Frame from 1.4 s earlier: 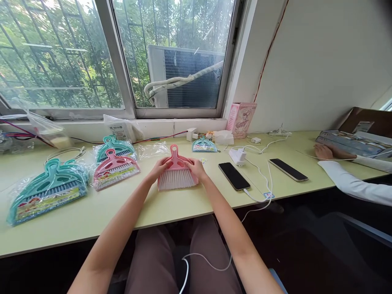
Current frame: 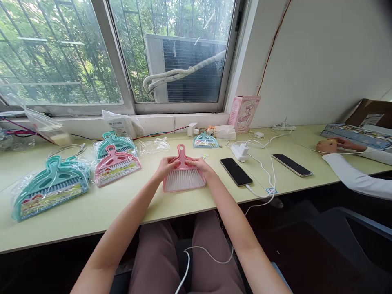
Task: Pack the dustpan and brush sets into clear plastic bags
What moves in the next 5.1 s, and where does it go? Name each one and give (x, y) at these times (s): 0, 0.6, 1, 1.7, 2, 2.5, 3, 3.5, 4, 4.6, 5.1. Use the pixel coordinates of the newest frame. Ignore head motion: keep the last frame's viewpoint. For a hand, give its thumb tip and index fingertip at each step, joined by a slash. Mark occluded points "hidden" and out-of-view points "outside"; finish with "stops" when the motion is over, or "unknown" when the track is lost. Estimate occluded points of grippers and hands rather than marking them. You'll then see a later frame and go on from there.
pink dustpan: (183, 174) (183, 174) (182, 168) (166, 153) (167, 154) (169, 156) stops
pink brush with white bristles: (183, 171) (183, 170) (182, 165) (165, 153) (167, 153) (168, 155) stops
left hand: (182, 160)/(181, 164) (182, 161)/(181, 165) (179, 160)/(180, 162) (160, 153)/(158, 150) (160, 153)/(159, 148) (162, 155)/(160, 151) stops

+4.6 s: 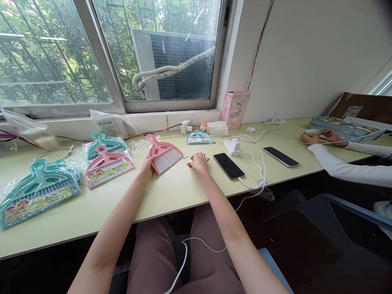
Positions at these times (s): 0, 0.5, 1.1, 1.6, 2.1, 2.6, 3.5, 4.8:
pink dustpan: (164, 155) (164, 155) (163, 155) (160, 155) (162, 153) (161, 154) (173, 154) (172, 152)
pink brush with white bristles: (163, 154) (163, 154) (163, 154) (159, 154) (162, 152) (161, 153) (172, 150) (170, 150)
colorful paper label: (190, 163) (192, 160) (192, 158) (187, 160) (199, 141) (190, 146) (177, 160) (178, 158)
left hand: (158, 155)/(156, 150) (158, 155)/(155, 151) (158, 155)/(155, 152) (156, 157)/(151, 154) (160, 158)/(153, 153) (158, 159)/(152, 154) (172, 159)/(166, 150) (171, 160)/(165, 146)
right hand: (188, 164)/(191, 159) (193, 163)/(193, 153) (198, 160)/(195, 156) (197, 159)/(193, 157) (200, 147)/(200, 147) (190, 151)/(192, 152) (176, 161)/(179, 162) (181, 156)/(183, 152)

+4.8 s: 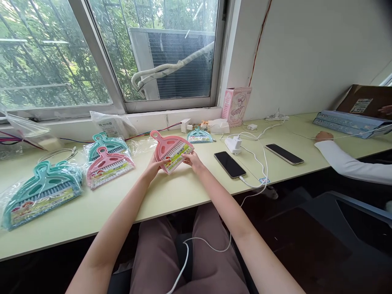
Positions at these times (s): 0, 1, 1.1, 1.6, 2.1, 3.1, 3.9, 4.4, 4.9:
pink dustpan: (171, 152) (173, 152) (174, 152) (174, 153) (178, 150) (184, 147) (177, 161) (176, 163) (173, 165)
pink brush with white bristles: (170, 149) (172, 150) (173, 150) (173, 150) (177, 148) (183, 146) (176, 160) (174, 161) (171, 163)
colorful paper label: (178, 158) (179, 158) (181, 158) (181, 156) (182, 155) (188, 152) (184, 163) (182, 164) (181, 166)
clear plastic bag: (143, 146) (143, 146) (143, 146) (143, 146) (143, 146) (147, 155) (148, 155) (145, 152) (144, 153)
left hand: (171, 160)/(165, 146) (171, 160)/(167, 147) (171, 160)/(167, 148) (158, 149)/(161, 148) (162, 162)/(160, 158) (163, 159)/(169, 157) (153, 161)/(157, 159) (147, 157)/(150, 157) (145, 153)/(148, 153)
right hand: (181, 155)/(183, 152) (179, 157)/(181, 154) (179, 157)/(181, 154) (180, 157)/(183, 155) (183, 156)/(185, 152) (189, 155)/(190, 152) (183, 163)/(184, 158) (182, 164)/(182, 160) (180, 166)/(181, 161)

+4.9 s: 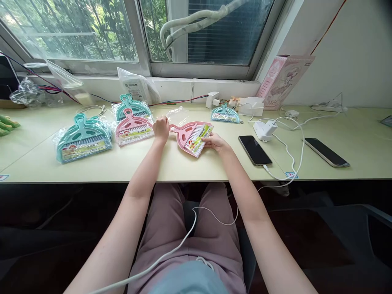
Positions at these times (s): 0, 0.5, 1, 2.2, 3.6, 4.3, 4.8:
pink dustpan: (192, 137) (198, 125) (201, 123) (204, 118) (196, 119) (202, 118) (204, 119)
pink brush with white bristles: (191, 136) (197, 124) (200, 120) (203, 115) (195, 116) (202, 115) (204, 116)
colorful paper label: (200, 140) (204, 131) (207, 130) (209, 127) (202, 128) (206, 128) (207, 129)
clear plastic bag: (171, 117) (176, 99) (179, 91) (187, 98) (197, 111) (201, 112) (204, 115)
left hand: (166, 120)/(169, 121) (181, 118)/(184, 118) (185, 118)/(188, 117) (196, 121)/(197, 111) (189, 112)/(202, 114) (201, 128)/(198, 114) (203, 131)/(201, 116)
right hand: (199, 140)/(201, 135) (203, 132)/(207, 129) (205, 130)/(209, 127) (206, 127)/(211, 124) (200, 129)/(203, 126) (214, 122)/(211, 123) (215, 122)/(214, 125)

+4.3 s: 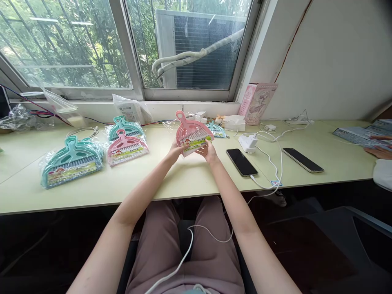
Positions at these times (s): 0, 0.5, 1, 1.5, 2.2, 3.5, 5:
left hand: (191, 145)/(188, 133) (193, 148)/(191, 134) (192, 147)/(189, 134) (193, 147)/(192, 141) (185, 137)/(190, 139) (190, 142)/(189, 137) (192, 147)/(191, 140)
right hand: (203, 139)/(201, 140) (204, 139)/(203, 141) (202, 138)/(201, 141) (199, 142)/(203, 138) (200, 144)/(204, 140) (197, 145)/(200, 140) (198, 148)/(201, 142)

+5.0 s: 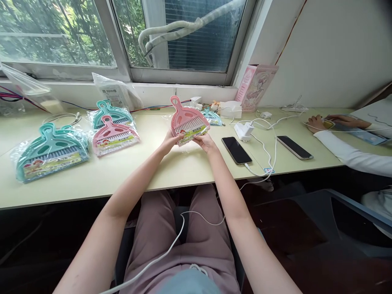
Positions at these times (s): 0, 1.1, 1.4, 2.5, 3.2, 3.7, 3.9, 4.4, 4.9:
left hand: (187, 135)/(185, 128) (188, 136)/(186, 127) (188, 136)/(185, 126) (187, 135)/(184, 124) (188, 137)/(185, 122) (189, 136)/(184, 119) (189, 137)/(186, 120) (188, 136)/(185, 125) (183, 137)/(181, 123)

